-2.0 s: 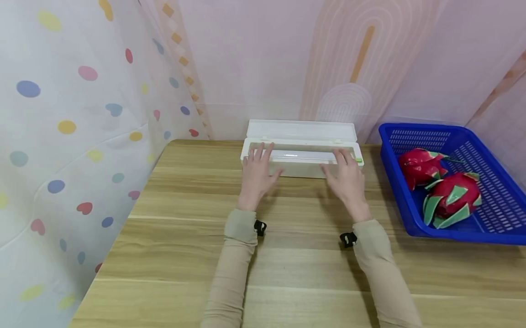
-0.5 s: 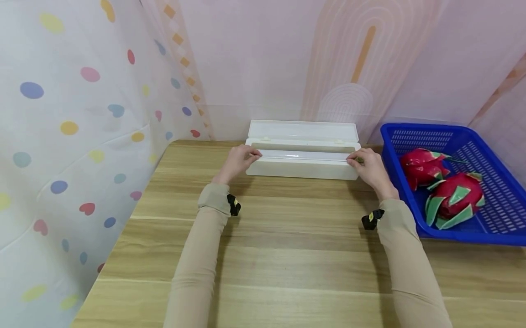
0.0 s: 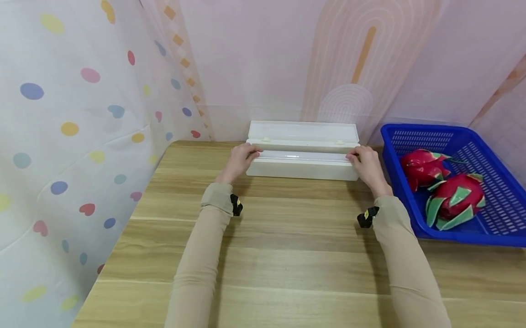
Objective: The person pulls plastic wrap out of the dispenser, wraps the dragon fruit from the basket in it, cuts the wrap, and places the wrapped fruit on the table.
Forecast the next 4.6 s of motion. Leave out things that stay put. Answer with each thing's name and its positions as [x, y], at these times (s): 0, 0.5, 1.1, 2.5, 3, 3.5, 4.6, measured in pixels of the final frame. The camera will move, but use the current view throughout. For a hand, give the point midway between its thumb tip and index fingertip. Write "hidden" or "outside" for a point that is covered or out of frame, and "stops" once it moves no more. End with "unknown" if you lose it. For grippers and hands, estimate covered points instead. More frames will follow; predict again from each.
clear plastic wrap sheet: [304, 157] [304, 157] [303, 155] [304, 150] [303, 149] [303, 148] [305, 141]
left hand: [249, 154] [249, 154] [247, 152] [246, 139] [244, 137] [243, 133] [240, 119]
right hand: [335, 155] [334, 157] [334, 150] [339, 142] [339, 139] [341, 135] [348, 122]

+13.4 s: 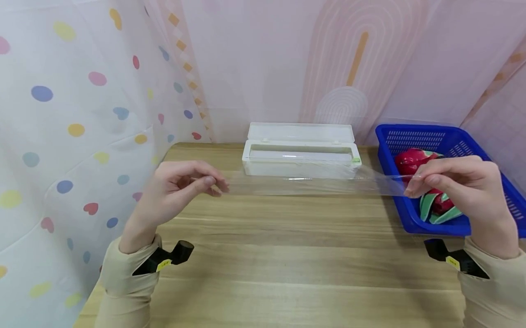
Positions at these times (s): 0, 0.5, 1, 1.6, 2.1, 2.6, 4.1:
clear plastic wrap sheet: [311, 178] [309, 196] [309, 207] [307, 218] [305, 225] [303, 228] [305, 229]
left hand: [209, 181] [209, 216] [215, 238] [219, 264] [226, 280] [232, 288] [244, 275]
right hand: [408, 181] [400, 210] [393, 239] [380, 265] [363, 278] [351, 289] [352, 279]

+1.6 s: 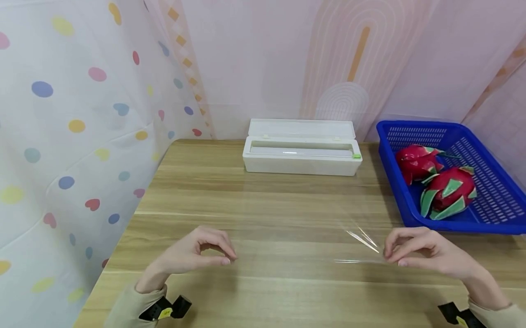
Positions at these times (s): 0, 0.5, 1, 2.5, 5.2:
clear plastic wrap sheet: [307, 214] [305, 221] stops
left hand: [220, 260] [227, 275] [233, 283] [245, 271] [244, 270]
right hand: [380, 261] [363, 274] [351, 285] [352, 275] unknown

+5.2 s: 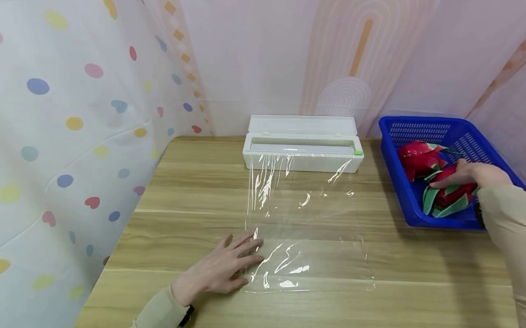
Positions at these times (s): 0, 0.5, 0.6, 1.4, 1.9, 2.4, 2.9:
red dragon fruit with long green leaves: hidden hidden [452, 189] [466, 182] [475, 159] [461, 133] [407, 130]

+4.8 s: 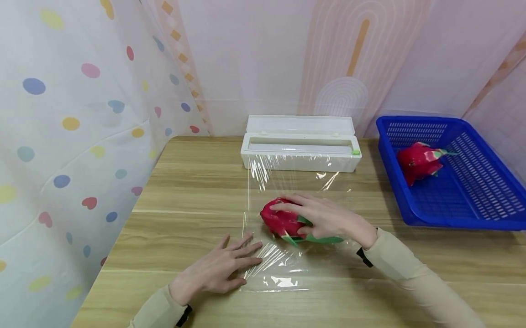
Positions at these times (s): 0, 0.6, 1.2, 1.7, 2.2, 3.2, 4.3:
clear plastic wrap sheet: [303, 223] [303, 223] [303, 223] [303, 223] [304, 223] [304, 210] [303, 201]
left hand: [244, 268] [243, 271] [241, 274] [237, 278] [233, 286] [237, 245] [252, 204]
right hand: [273, 221] [287, 226] [330, 245] [348, 278] [352, 284] [354, 242] [333, 211]

